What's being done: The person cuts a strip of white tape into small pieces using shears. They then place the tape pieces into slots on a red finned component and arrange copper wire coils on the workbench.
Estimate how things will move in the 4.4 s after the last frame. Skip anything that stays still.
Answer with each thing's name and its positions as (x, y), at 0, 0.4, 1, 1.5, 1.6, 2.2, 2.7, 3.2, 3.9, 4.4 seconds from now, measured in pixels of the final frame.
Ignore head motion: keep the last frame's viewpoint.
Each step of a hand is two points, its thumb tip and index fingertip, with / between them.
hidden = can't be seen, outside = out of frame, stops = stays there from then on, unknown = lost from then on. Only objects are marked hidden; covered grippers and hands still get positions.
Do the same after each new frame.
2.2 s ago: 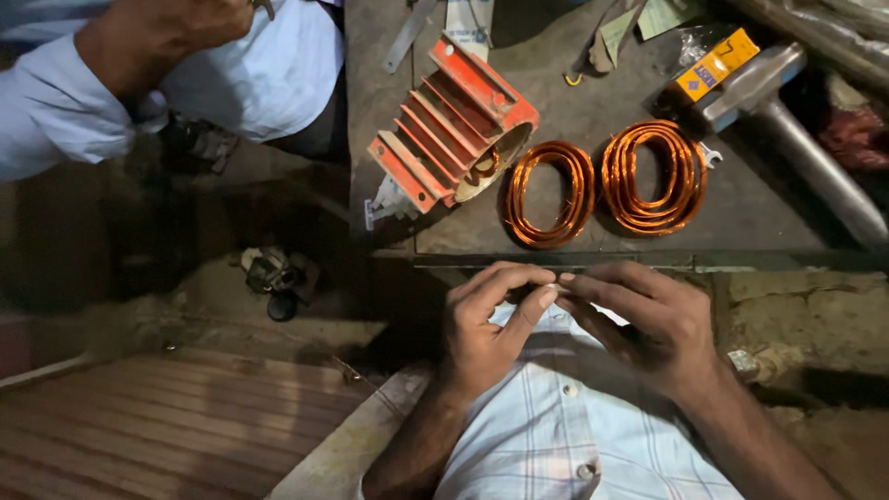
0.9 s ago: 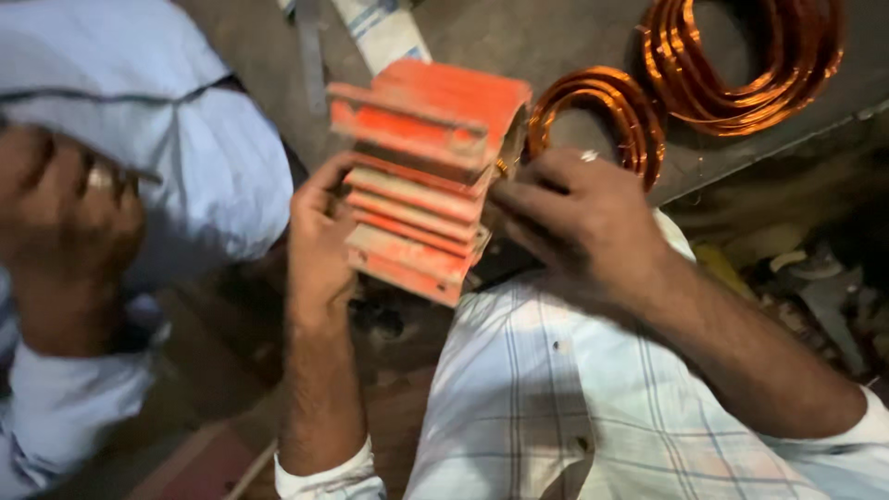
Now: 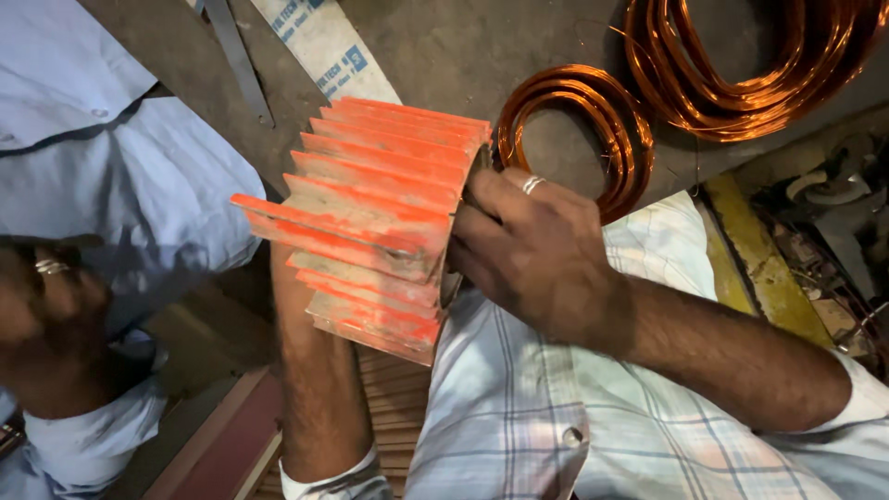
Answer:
red finned motor housing: (382, 225) (386, 214) (414, 212) (415, 221) (405, 221) (403, 213) (402, 219) (407, 203) (406, 192) (414, 201)
left hand: (97, 257)/(84, 250) (83, 251)/(82, 257) (194, 229)/(158, 259) (36, 164)/(153, 234) (36, 159)/(153, 230) (41, 139)/(155, 228) (64, 203)/(135, 232) (91, 264)/(92, 272) (83, 275)/(89, 277) (69, 265)/(86, 263)
right hand: (449, 252)/(440, 213) (493, 254)/(461, 211) (524, 273)/(503, 233) (547, 255)/(515, 218) (506, 268)/(492, 227) (499, 241)/(481, 214) (520, 238)/(506, 223) (501, 239)/(493, 200) (524, 249)/(485, 199) (531, 247)/(481, 217)

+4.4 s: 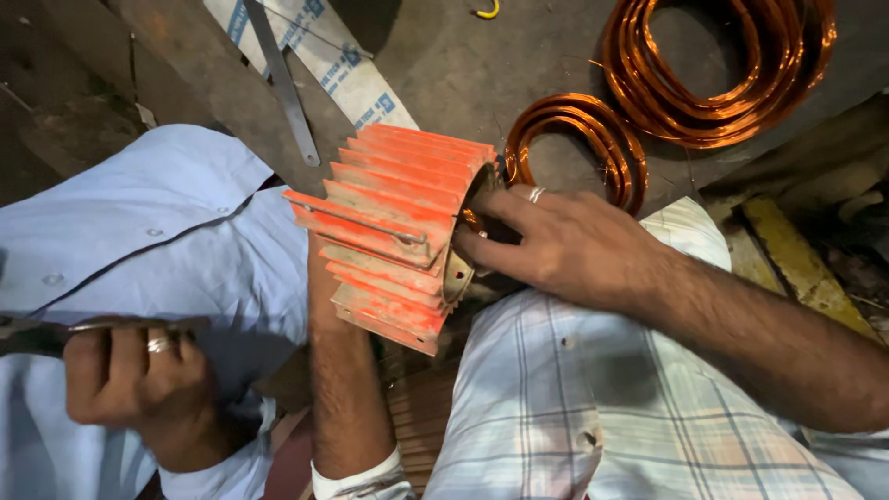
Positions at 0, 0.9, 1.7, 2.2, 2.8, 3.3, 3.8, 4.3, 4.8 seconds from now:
red finned motor housing: (404, 233) (393, 207) (437, 178) (464, 159) (461, 161) (399, 167) (423, 173) (437, 181) (437, 181)
left hand: (130, 330)/(143, 328) (227, 306)/(246, 318) (416, 155)/(421, 139) (438, 123)/(445, 132) (427, 138)/(433, 107) (382, 130)/(383, 92) (408, 111)/(400, 70) (426, 107)/(424, 84) (422, 118)/(415, 76)
right hand: (512, 257)/(463, 237) (515, 229)/(485, 191) (495, 210)/(497, 164) (541, 204)/(512, 184) (574, 206)/(533, 149) (495, 199)/(480, 134) (486, 189)/(483, 159) (506, 203)/(506, 161) (529, 174)/(512, 143)

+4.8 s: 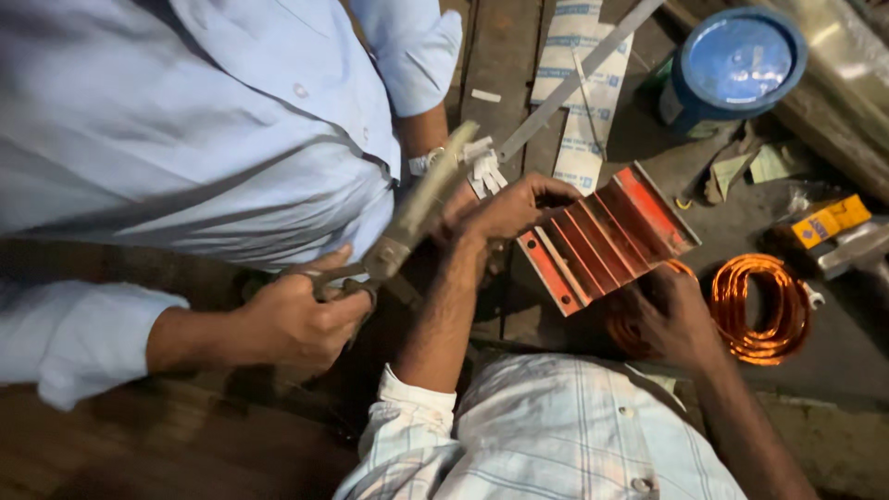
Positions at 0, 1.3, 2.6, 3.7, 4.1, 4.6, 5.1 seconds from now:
left hand: (572, 217)/(583, 201) (503, 216)/(511, 201) (604, 308)/(565, 258) (633, 321)/(607, 246) (616, 319)/(582, 254) (604, 307)/(569, 256) (606, 310)/(574, 266)
right hand: (626, 282)/(626, 264) (682, 307)/(691, 290) (604, 285)/(611, 250) (609, 264)/(609, 253) (626, 255)/(621, 261) (649, 248)/(642, 252) (653, 278)/(644, 251)

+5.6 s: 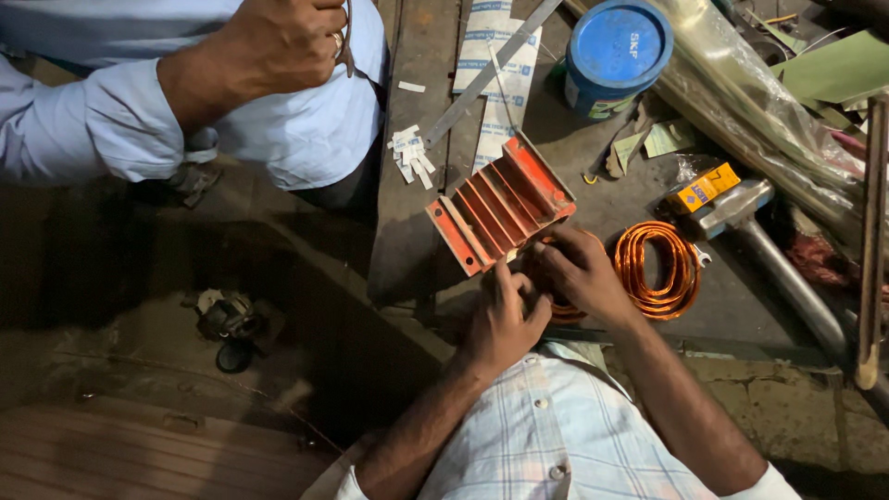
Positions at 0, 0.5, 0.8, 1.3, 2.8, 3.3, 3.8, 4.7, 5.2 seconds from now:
red finned motor housing: (500, 206) (500, 206) (500, 206) (500, 206) (500, 206) (500, 206) (500, 206) (505, 195) (541, 197)
left hand: (545, 298)/(504, 246) (564, 304)/(533, 231) (554, 299)/(539, 250) (530, 304)/(522, 270) (537, 303)/(551, 252) (535, 323)/(548, 274) (493, 356)/(495, 337) (529, 190)/(552, 131) (573, 172)/(566, 136)
right hand: (539, 249)/(531, 242) (543, 253)/(541, 236) (565, 242)/(560, 223) (555, 251)/(561, 233) (582, 271)/(574, 260) (574, 283)/(590, 241) (598, 252)/(596, 249) (638, 298)/(661, 273) (606, 336)/(638, 312)

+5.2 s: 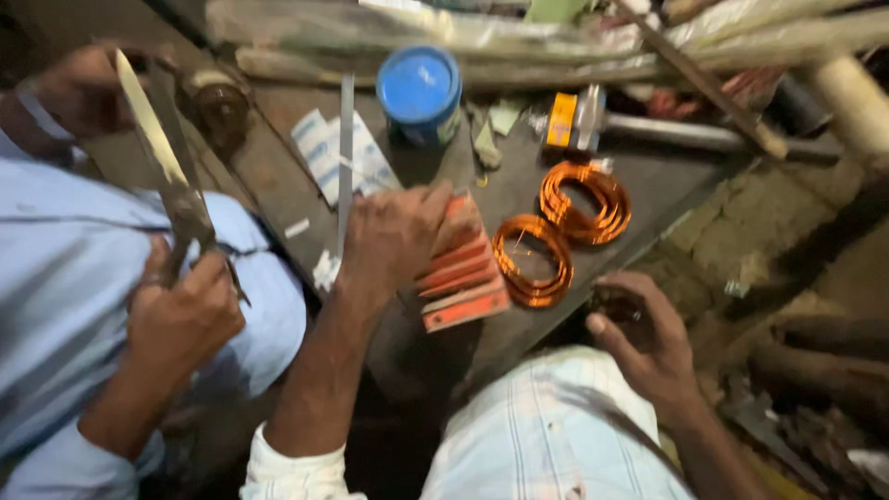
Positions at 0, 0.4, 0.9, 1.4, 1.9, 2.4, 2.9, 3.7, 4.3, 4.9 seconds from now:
red finned motor housing: (456, 264) (461, 298) (467, 316) (467, 310) (518, 282) (522, 280) (501, 295) (494, 290) (487, 294) (498, 273)
left hand: (468, 220)/(442, 197) (437, 251)/(404, 255) (431, 288)/(412, 287) (439, 307)/(415, 277) (448, 376)/(445, 360) (569, 394)/(528, 332) (547, 375)/(532, 328) (497, 358)/(507, 347) (490, 346)/(504, 346) (505, 327)/(514, 325)
right hand: (592, 321)/(601, 285) (547, 339)/(535, 296) (533, 346)/(512, 280) (542, 320)/(540, 256) (532, 354)/(532, 333) (563, 338)/(541, 309) (546, 344)/(528, 327) (538, 341)/(529, 331) (535, 344)/(527, 333) (538, 337)/(529, 320)

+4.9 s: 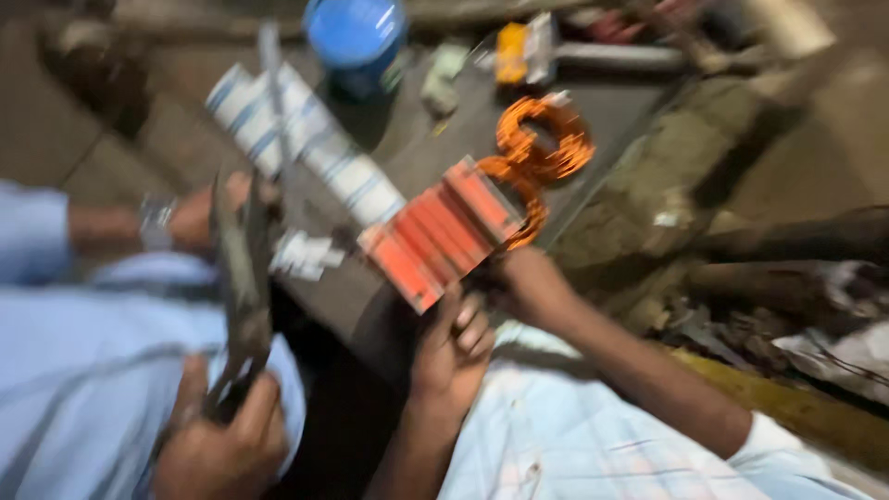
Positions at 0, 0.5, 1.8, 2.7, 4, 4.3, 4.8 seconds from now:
red finned motor housing: (442, 233) (414, 263) (310, 344) (342, 314) (335, 314) (336, 314) (338, 307)
left hand: (447, 294)/(457, 289) (435, 356)/(431, 336) (270, 346)/(240, 321) (314, 332)/(335, 315) (321, 319)/(335, 317) (319, 318)/(336, 321) (320, 306)/(337, 307)
right hand: (491, 293)/(479, 277) (495, 317)/(482, 291) (423, 414)/(383, 404) (418, 288)/(390, 307) (386, 307)/(380, 288) (394, 308)/(392, 287) (388, 307)/(376, 295)

